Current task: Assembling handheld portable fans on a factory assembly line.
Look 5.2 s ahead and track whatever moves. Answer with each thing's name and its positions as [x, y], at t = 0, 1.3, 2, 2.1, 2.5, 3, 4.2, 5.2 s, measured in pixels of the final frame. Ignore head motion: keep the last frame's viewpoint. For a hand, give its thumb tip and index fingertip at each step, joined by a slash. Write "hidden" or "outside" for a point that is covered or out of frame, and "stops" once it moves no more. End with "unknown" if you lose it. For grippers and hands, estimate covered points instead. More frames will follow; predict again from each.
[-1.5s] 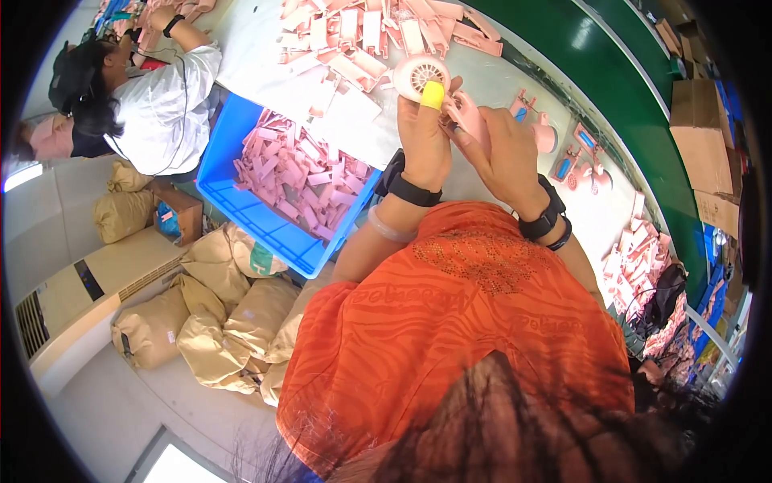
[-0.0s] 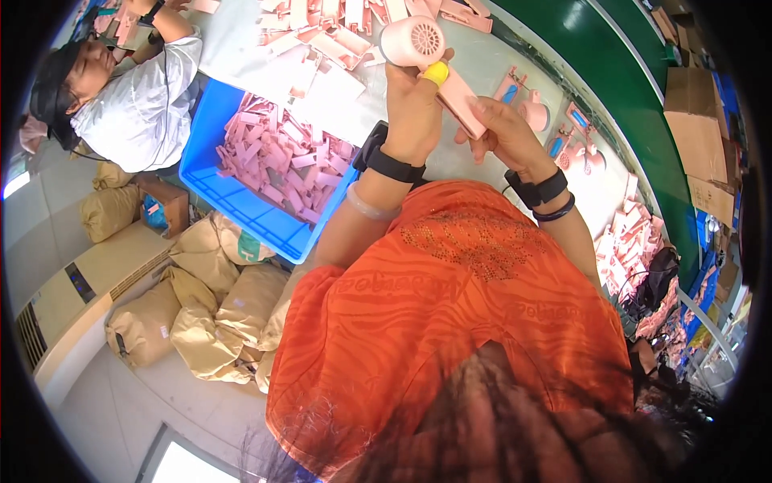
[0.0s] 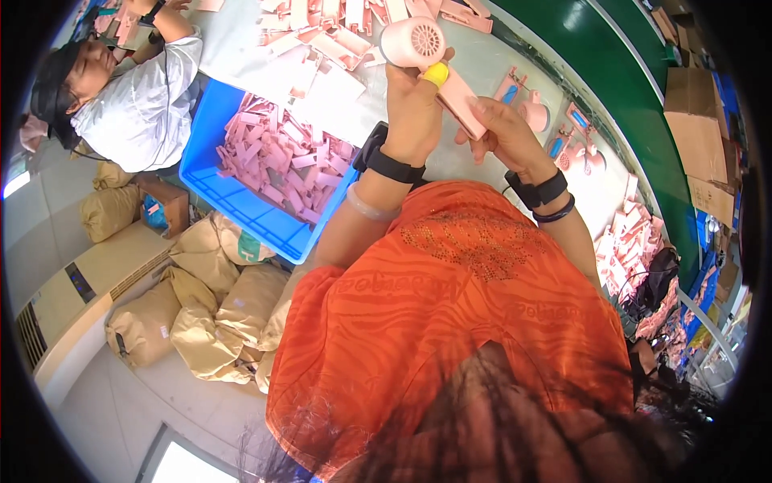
pink handheld fan with closed handle: [434, 70] [523, 28] outside outside [234, 23] [249, 5] hidden hidden
pink fan with exposed blue battery: [520, 100] [520, 100] [520, 100] [520, 100] [520, 100] [520, 100] [244, 18] [214, 31]
pink fan with exposed blue battery: [563, 151] [563, 151] [563, 151] [563, 151] [563, 151] [563, 151] [559, 148] [470, 110]
left hand: [441, 72]/[422, 46] [503, 46]/[512, 43] [363, 0]/outside [305, 8]/[301, 9] [239, 33]/[230, 40] [389, 45]/[384, 25] [242, 22]/[240, 18] [429, 80]/[437, 80]
right hand: [479, 100]/[460, 118] [509, 97]/[504, 92] [503, 102]/[494, 102] [503, 106]/[495, 106] [523, 116]/[522, 115] [559, 141]/[571, 125] [554, 145]/[564, 145] [470, 101]/[472, 102]

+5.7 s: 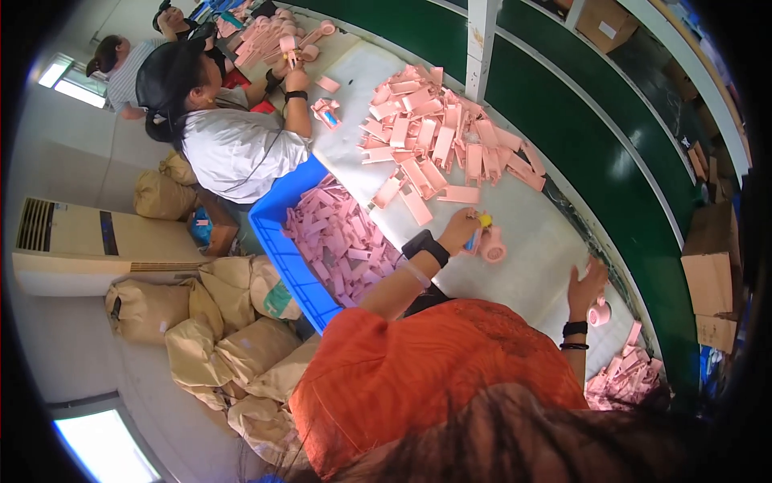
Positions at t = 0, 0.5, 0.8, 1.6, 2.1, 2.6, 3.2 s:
pink fan with exposed blue battery: [482, 240] [459, 206] [466, 211] stops
pink fan with exposed blue battery: [600, 309] [593, 308] [575, 291] [522, 300] [525, 293] [529, 290] [516, 301]
left hand: [488, 221]/[487, 222] [446, 207]/[436, 188] [498, 253]/[501, 225] [514, 294]/[523, 277] [507, 267]/[520, 273] [509, 299]/[517, 280] [510, 314]/[519, 297]
right hand: [574, 271]/[590, 259] [595, 308]/[598, 304] [576, 288]/[570, 287] [541, 301]/[523, 289] [554, 298]/[564, 268] [555, 294]/[566, 257] [536, 284]/[527, 256]

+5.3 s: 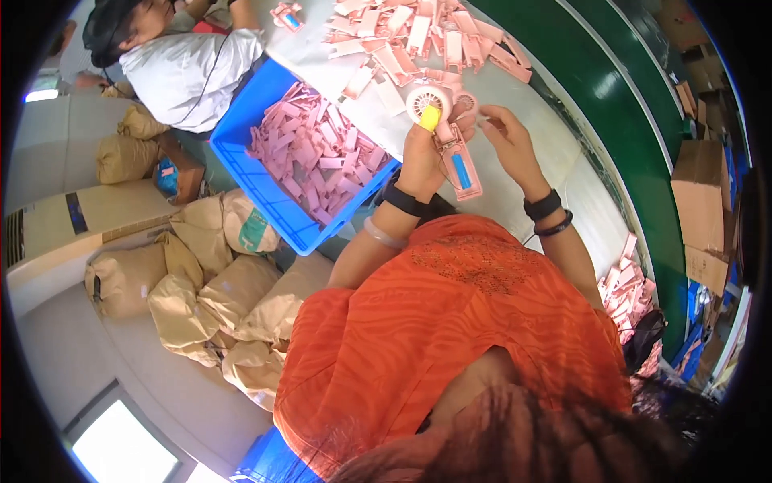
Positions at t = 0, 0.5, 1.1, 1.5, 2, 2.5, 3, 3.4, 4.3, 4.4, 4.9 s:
pink fan with exposed blue battery: [445, 136] [348, 166] [340, 154] [349, 142] [357, 136] [367, 130] [370, 128] [371, 125] [383, 123] stops
pink plastic handle cover: [388, 95] [388, 95] [369, 129] [366, 149] [381, 146] [392, 141] [400, 137] [391, 138] [403, 141] stops
left hand: [429, 108]/[448, 101] [322, 151]/[339, 136] [319, 140]/[325, 129] [333, 128]/[334, 120] [349, 125]/[351, 118] [365, 116]/[355, 110] [364, 113]/[356, 106] [365, 113]/[358, 104] [379, 114]/[372, 103] [383, 113]/[376, 103] [391, 118]/[377, 103]
right hand: [484, 129]/[481, 113] [390, 118]/[395, 96] [379, 148]/[383, 127] [380, 179]/[379, 150] [399, 143]/[379, 137] [409, 139]/[391, 135] [412, 164]/[417, 133] [405, 166]/[407, 137] [414, 165]/[413, 140] [415, 165]/[414, 140] [415, 161]/[416, 133]

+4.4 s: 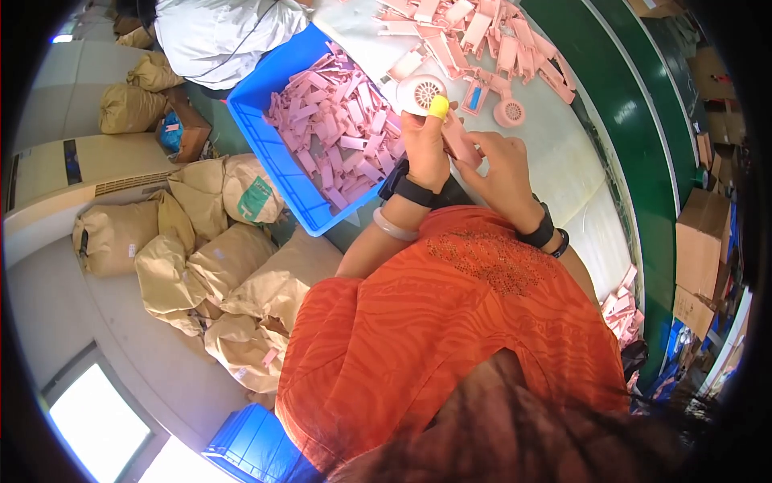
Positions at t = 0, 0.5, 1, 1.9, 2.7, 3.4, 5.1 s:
pink fan with exposed blue battery: [439, 115] [440, 113] [457, 121] [455, 120] [458, 112] [470, 115] [474, 109]
pink plastic handle cover: [460, 139] [462, 141] [481, 154] [487, 152] [487, 141] [501, 147] [498, 140]
left hand: [438, 105]/[430, 92] [444, 111]/[431, 92] [472, 122]/[452, 86] [467, 125]/[462, 85] [444, 100]/[462, 83] [464, 106]/[475, 95] [489, 118]/[485, 87]
right hand: [462, 165]/[468, 139] [463, 161]/[470, 133] [484, 154]/[468, 149] [480, 175]/[502, 122] [493, 160]/[506, 122] [489, 177]/[500, 132] [495, 164]/[516, 121]

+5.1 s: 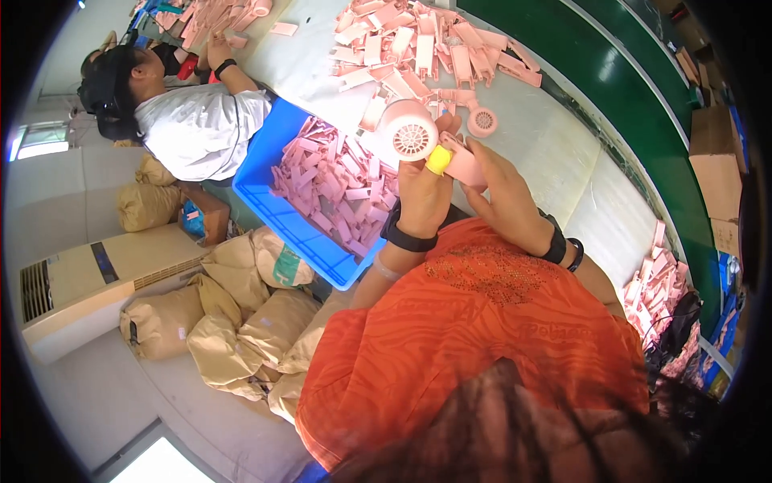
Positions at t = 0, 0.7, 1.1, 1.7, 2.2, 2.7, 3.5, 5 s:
pink fan with exposed blue battery: [431, 144] [433, 150] [430, 157] [428, 153] [433, 150] [434, 151] [428, 159] [421, 163]
pink plastic handle cover: [463, 164] [458, 172] [463, 181] [463, 183] [469, 171] [466, 172] [459, 179] [465, 186]
left hand: [445, 148]/[435, 117] [422, 145]/[427, 119] [414, 156]/[422, 128] [412, 149]/[428, 130] [423, 153]/[427, 127] [426, 151]/[428, 130] [434, 173]/[425, 132] [417, 166]/[403, 124]
right hand: [470, 186]/[474, 139] [475, 188]/[460, 144] [476, 200]/[458, 150] [478, 202]/[458, 154] [475, 197]/[467, 144] [472, 197]/[469, 145] [474, 195]/[470, 152] [469, 204]/[474, 155]

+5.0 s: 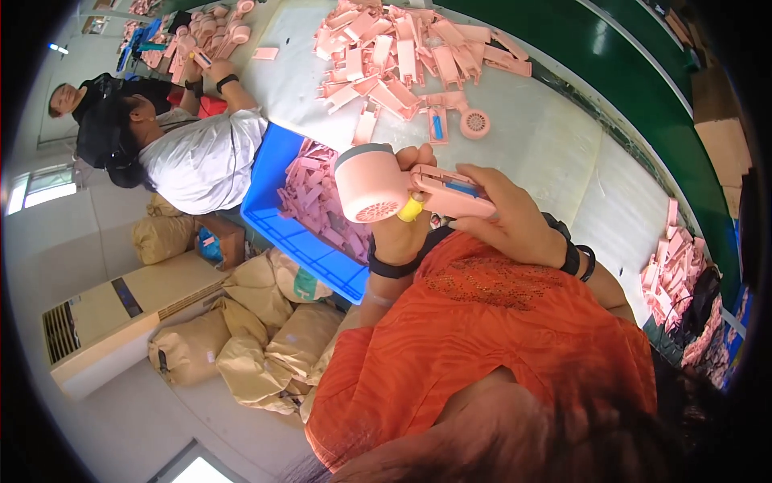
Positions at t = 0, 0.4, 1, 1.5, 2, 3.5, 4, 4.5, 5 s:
pink fan with exposed blue battery: [408, 187] [408, 187] [417, 188] [420, 188] [429, 164] [565, 180] [569, 187] [576, 203] [587, 189]
pink plastic handle cover: [456, 204] [457, 207] [465, 202] [467, 203] [471, 183] [604, 176] [604, 182] [609, 161] [643, 168]
left hand: [403, 191]/[386, 148] [409, 198]/[392, 147] [440, 200]/[417, 136] [441, 198]/[424, 141] [447, 162]/[426, 122] [568, 175]/[562, 147] [573, 183]/[567, 156] [585, 217]/[584, 191] [584, 207]/[575, 186]
right hand: [463, 222]/[462, 171] [465, 231]/[456, 194] [472, 226]/[470, 184] [474, 232]/[474, 187] [473, 203]/[476, 162] [586, 187]/[590, 171] [589, 196]/[590, 181] [593, 192]/[590, 145] [621, 201]/[618, 143]

